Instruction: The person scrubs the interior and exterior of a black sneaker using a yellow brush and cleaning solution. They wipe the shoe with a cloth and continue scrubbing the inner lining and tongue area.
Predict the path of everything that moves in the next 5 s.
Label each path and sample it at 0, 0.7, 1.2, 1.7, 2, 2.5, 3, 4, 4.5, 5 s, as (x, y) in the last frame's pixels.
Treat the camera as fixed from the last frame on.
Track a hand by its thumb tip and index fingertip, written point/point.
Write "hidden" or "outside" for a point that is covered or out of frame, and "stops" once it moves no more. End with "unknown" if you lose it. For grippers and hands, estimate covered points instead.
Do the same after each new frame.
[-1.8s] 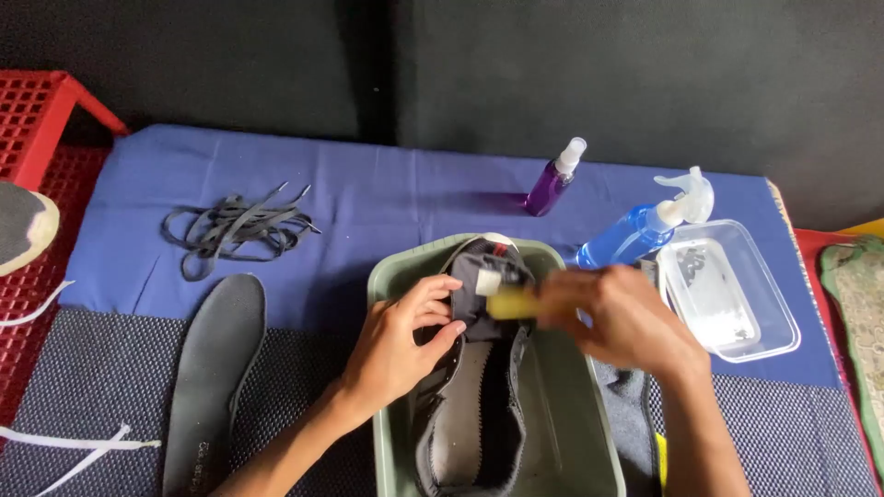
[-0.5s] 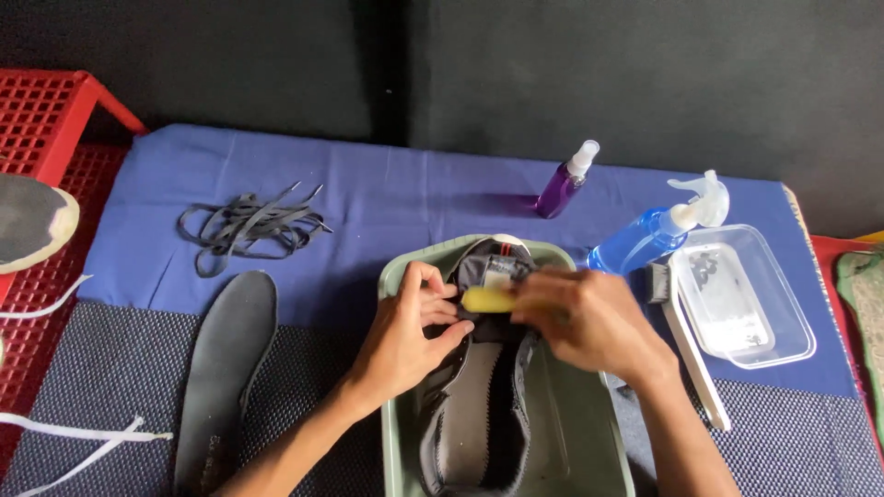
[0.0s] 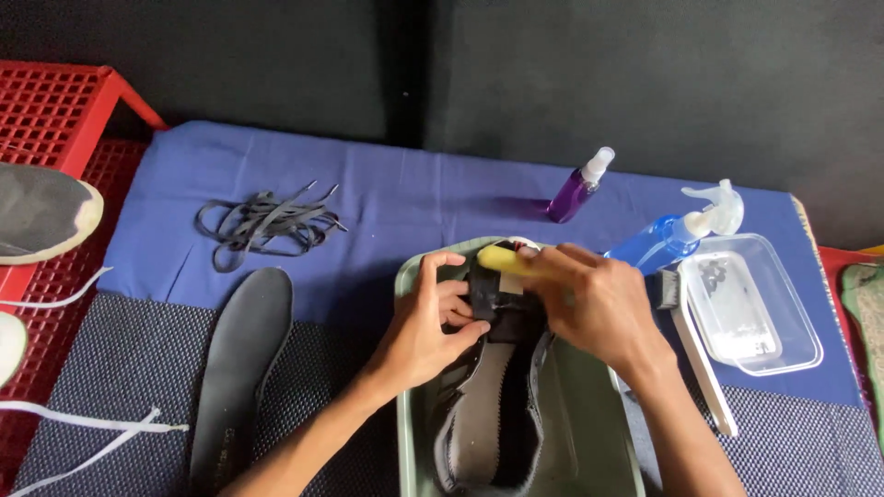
yellow brush: (514, 264) (503, 282) (494, 304) (497, 290) (497, 266) (502, 310) (517, 306) (554, 269) (575, 278) (579, 289)
left hand: (479, 326)/(458, 262) (462, 313)/(466, 248) (488, 341)/(468, 242) (463, 298)/(495, 239) (465, 272)/(495, 235) (504, 255)/(497, 257) (504, 258)/(500, 257) (508, 252)/(522, 253) (537, 267)/(533, 260) (513, 259)/(521, 257)
right hand: (532, 281)/(531, 279) (524, 297)/(522, 300) (510, 313)/(504, 321) (517, 305)/(513, 303) (532, 278)/(522, 281) (524, 318)/(514, 324) (546, 319)/(534, 321) (582, 287)/(573, 290) (604, 294)/(589, 285) (602, 306)/(591, 303)

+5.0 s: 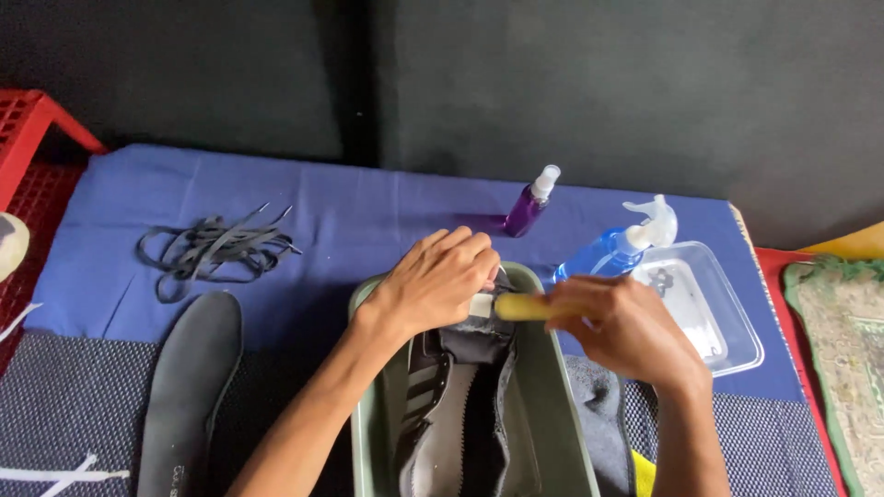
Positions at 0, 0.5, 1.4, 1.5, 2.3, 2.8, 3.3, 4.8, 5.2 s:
yellow brush: (530, 306) (516, 334) (489, 334) (497, 311) (498, 286) (527, 299) (542, 301) (495, 320) (485, 286)
left hand: (467, 278)/(475, 276) (483, 281)/(485, 280) (492, 278)/(494, 284) (486, 273)/(492, 281) (491, 268)/(495, 272) (497, 267)/(512, 261) (496, 265)/(507, 269) stops
right hand: (554, 322)/(542, 320) (535, 345)/(527, 349) (514, 344)/(504, 348) (529, 325)/(514, 328) (520, 297)/(508, 303) (548, 310)/(544, 317) (565, 318)/(555, 301) (530, 333)/(517, 335) (519, 293)/(507, 308)

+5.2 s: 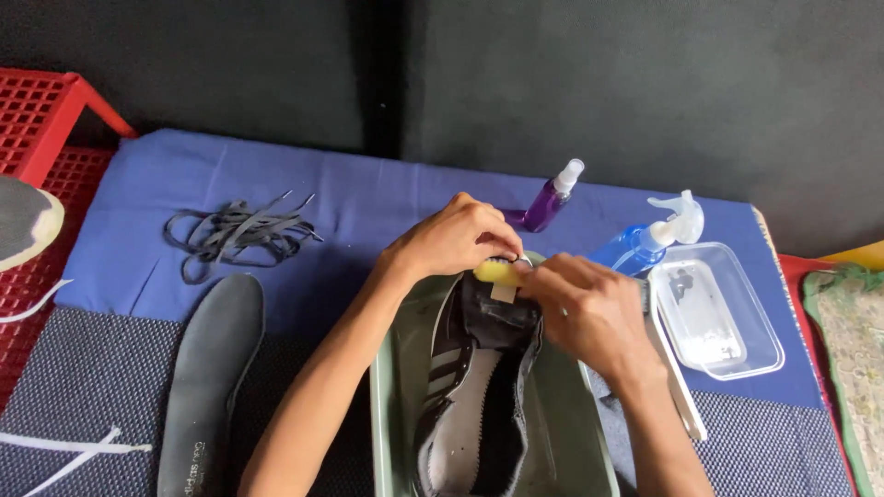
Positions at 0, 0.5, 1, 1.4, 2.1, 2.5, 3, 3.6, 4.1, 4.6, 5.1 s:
yellow brush: (506, 275) (492, 284) (499, 281) (500, 309) (521, 324) (538, 319) (514, 321) (505, 327) (492, 330) (491, 318) (499, 308)
left hand: (517, 252)/(522, 258) (509, 247)/(519, 251) (509, 248)/(518, 249) (516, 247)/(513, 250) (505, 240)/(506, 249) (502, 238)/(504, 248) (518, 240)/(510, 241) (527, 251)/(519, 251) (524, 248)/(524, 254) (529, 247)/(532, 251) (531, 248)/(533, 250)
right hand: (539, 283)/(527, 298) (526, 294)/(513, 308) (530, 298)/(518, 301) (533, 320)/(517, 322) (557, 324)/(531, 308) (575, 327)/(538, 316) (531, 338)/(531, 334) (524, 336)/(523, 340) (521, 338)/(498, 329) (541, 317)/(495, 311) (555, 321)/(501, 305)

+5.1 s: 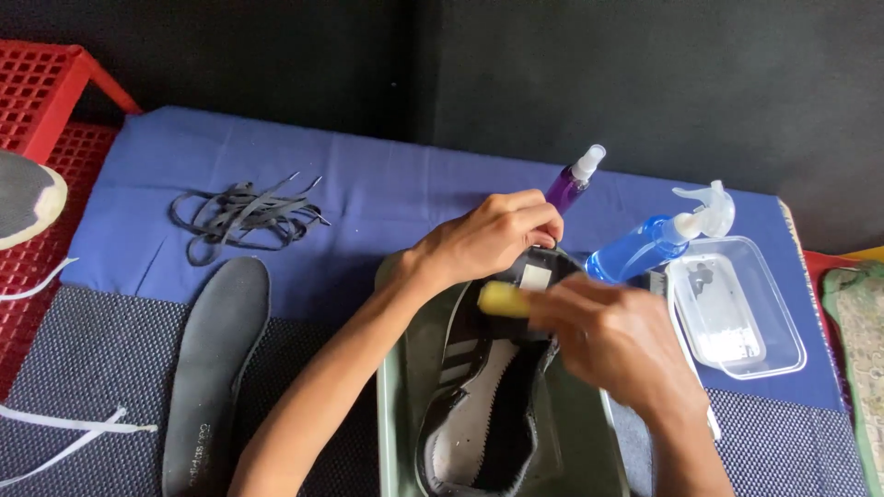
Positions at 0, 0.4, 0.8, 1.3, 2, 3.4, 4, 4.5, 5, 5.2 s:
yellow brush: (512, 301) (517, 312) (512, 304) (550, 290) (529, 309) (562, 331) (593, 274) (588, 277) (566, 295) (560, 315)
left hand: (548, 238)/(551, 241) (547, 238)/(550, 241) (546, 232)/(552, 238) (558, 241)/(567, 227) (540, 261)/(542, 254) (522, 248)/(544, 265) (514, 245)/(557, 267) (501, 248)/(562, 261) (512, 243)/(560, 261) (513, 244)/(559, 261)
right hand: (572, 315)/(515, 298) (553, 316)/(530, 306) (581, 321)/(511, 295) (577, 305)/(561, 286) (580, 321)/(549, 332) (588, 344)/(572, 337) (619, 292)/(609, 280) (617, 295)/(608, 285) (589, 314)/(581, 306) (582, 331)/(568, 322)

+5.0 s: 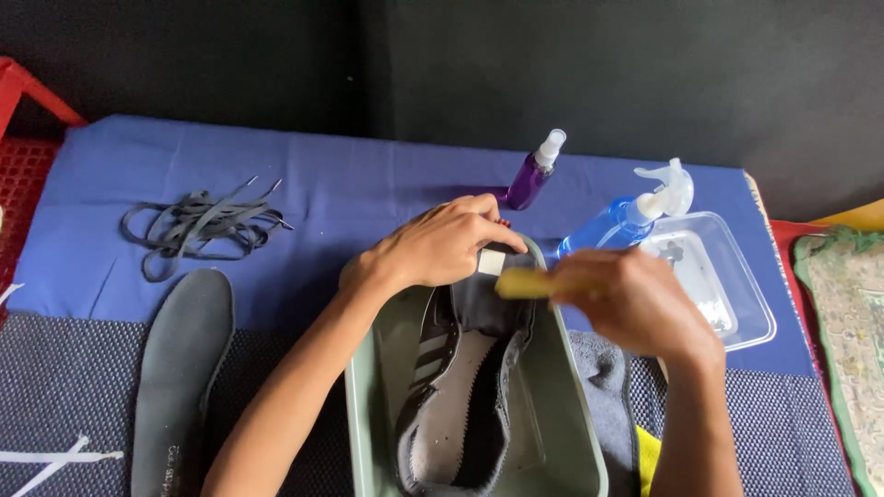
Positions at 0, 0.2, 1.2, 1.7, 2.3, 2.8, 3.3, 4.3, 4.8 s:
yellow brush: (532, 284) (527, 305) (505, 329) (517, 322) (539, 260) (526, 276) (535, 297) (526, 298) (521, 287)
left hand: (475, 235)/(525, 250) (475, 236)/(524, 250) (471, 244)/(528, 253) (479, 251)/(514, 273) (488, 254)/(527, 243) (499, 254)/(520, 244) (497, 252)/(516, 246) stops
right hand: (555, 302)/(547, 295) (549, 320)/(535, 312) (536, 315)/(509, 319) (555, 309)/(518, 313) (577, 250)/(561, 256) (558, 278)/(552, 283) (567, 304)/(546, 296) (567, 300)/(537, 293) (561, 285)/(532, 286)

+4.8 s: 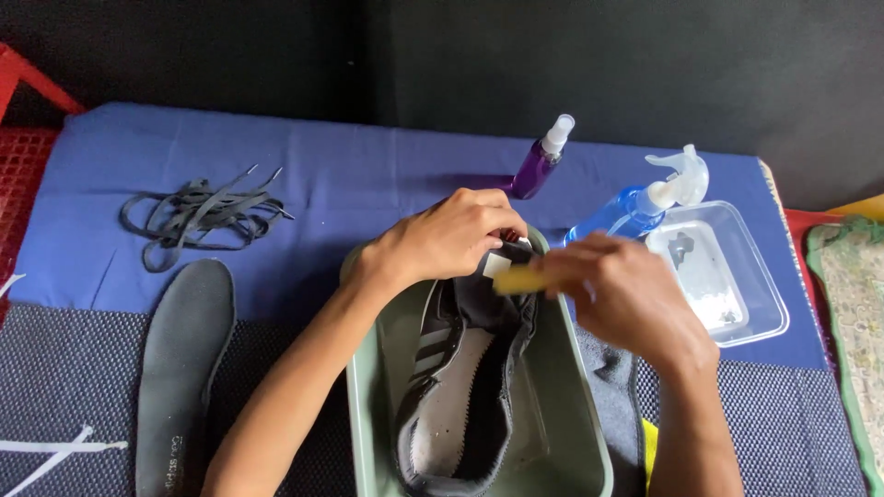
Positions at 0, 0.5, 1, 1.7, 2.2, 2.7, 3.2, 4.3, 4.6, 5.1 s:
yellow brush: (526, 280) (544, 271) (559, 261) (523, 255) (529, 251) (543, 263) (501, 294) (505, 265) (500, 270) (515, 260)
left hand: (495, 240)/(526, 240) (496, 240)/(522, 237) (493, 238)/(511, 238) (487, 259)/(471, 235) (474, 264)/(474, 232) (457, 253)/(466, 246) (469, 250)/(468, 247) (497, 249)/(493, 240) (492, 245)/(487, 237) (488, 241)/(477, 233)
right hand: (567, 279)/(537, 279) (584, 273)/(553, 267) (588, 272)/(576, 260) (563, 270)/(538, 252) (559, 260)/(547, 248) (573, 274)/(566, 266) (520, 305)/(516, 292) (524, 277)/(522, 277) (537, 287)/(526, 287) (552, 277)/(534, 277)

